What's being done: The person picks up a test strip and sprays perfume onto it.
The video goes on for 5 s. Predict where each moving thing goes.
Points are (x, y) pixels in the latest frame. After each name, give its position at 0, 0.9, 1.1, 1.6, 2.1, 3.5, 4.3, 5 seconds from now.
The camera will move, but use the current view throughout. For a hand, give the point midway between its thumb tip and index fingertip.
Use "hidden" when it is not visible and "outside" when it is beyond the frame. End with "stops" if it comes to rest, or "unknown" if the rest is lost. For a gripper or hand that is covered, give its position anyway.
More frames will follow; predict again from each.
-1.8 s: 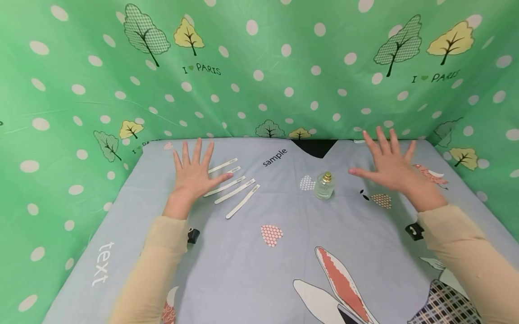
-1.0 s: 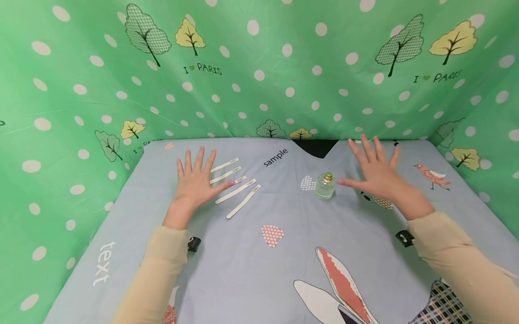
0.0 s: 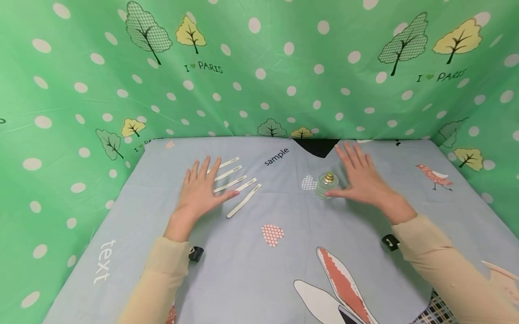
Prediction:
left hand: (224, 174) (226, 181) (227, 183) (227, 186) (229, 190) (230, 210) (228, 217) (227, 211)
right hand: (330, 170) (325, 172) (323, 173) (323, 174) (323, 174) (325, 177) (324, 181) (324, 181)

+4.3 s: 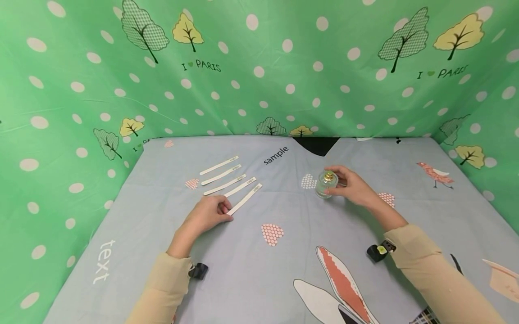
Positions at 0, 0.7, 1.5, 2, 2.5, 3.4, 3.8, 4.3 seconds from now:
glass perfume bottle with gold nozzle: (328, 184) (327, 183) (327, 182) (327, 181) (328, 177) (330, 172) (328, 174) (324, 175)
white paper test strip: (245, 200) (245, 197) (245, 189) (246, 186) (246, 185) (253, 177) (258, 174) (265, 165)
left hand: (227, 216) (226, 210) (224, 203) (225, 200) (226, 199) (232, 190) (237, 187) (244, 177)
right hand: (324, 180) (324, 180) (324, 179) (324, 176) (324, 171) (334, 158) (328, 162) (323, 164)

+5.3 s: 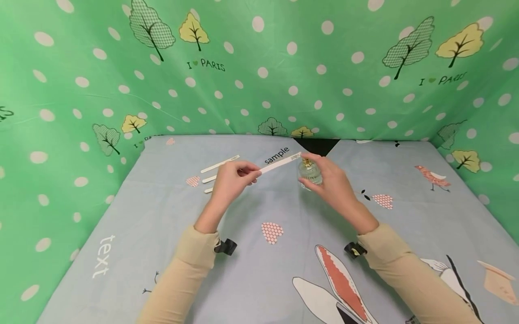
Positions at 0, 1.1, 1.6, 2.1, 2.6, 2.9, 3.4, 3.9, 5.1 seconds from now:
white paper test strip: (279, 163) (277, 162) (267, 156) (256, 147) (243, 147) (236, 146) (227, 146) (219, 146) (199, 150)
left hand: (257, 172) (256, 171) (246, 166) (234, 158) (222, 158) (214, 157) (205, 158) (197, 158) (176, 162)
right hand: (299, 167) (305, 167) (307, 168) stops

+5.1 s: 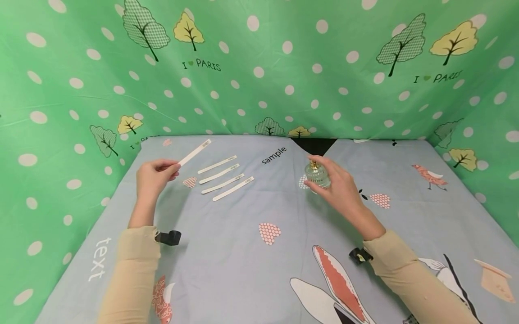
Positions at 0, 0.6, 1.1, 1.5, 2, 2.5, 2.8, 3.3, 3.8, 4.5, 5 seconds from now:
white paper test strip: (194, 152) (189, 158) (188, 162) (187, 167) (182, 169) (189, 164) stops
left hand: (173, 163) (168, 167) (167, 172) (166, 176) (159, 178) (160, 176) (166, 174) (172, 173) (180, 172) (187, 171) (191, 172)

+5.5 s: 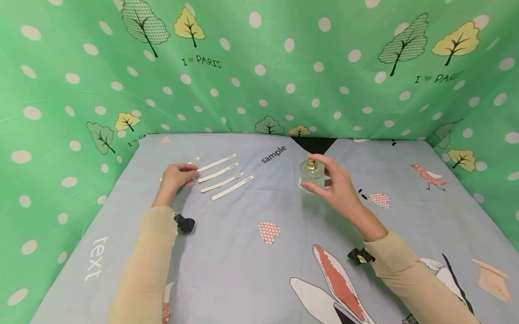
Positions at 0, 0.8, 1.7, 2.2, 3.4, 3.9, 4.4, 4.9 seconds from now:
white paper test strip: (217, 163) (217, 163) (216, 161) (215, 157) (228, 152) (235, 152) (243, 155) (252, 157)
left hand: (192, 171) (193, 173) (192, 172) (193, 169) (204, 164) (210, 166) (216, 167) (224, 170)

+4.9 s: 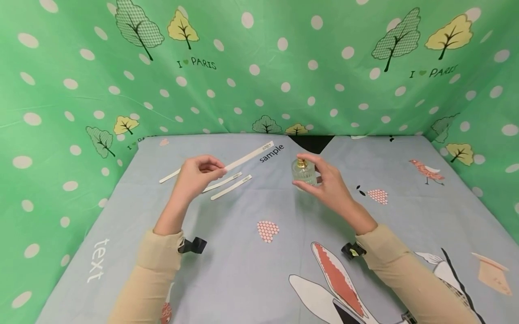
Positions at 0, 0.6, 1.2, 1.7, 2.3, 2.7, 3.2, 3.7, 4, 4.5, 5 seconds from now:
white paper test strip: (247, 157) (257, 161) (262, 165) (260, 164) (256, 162) (250, 161) (240, 161) (222, 158) (211, 158) (198, 157) (189, 162)
left hand: (220, 170) (230, 174) (236, 177) (233, 177) (228, 175) (221, 175) (212, 176) (195, 173) (185, 173) (172, 173) (164, 176)
right hand: (295, 170) (290, 165) (285, 164) (290, 163) (292, 164) stops

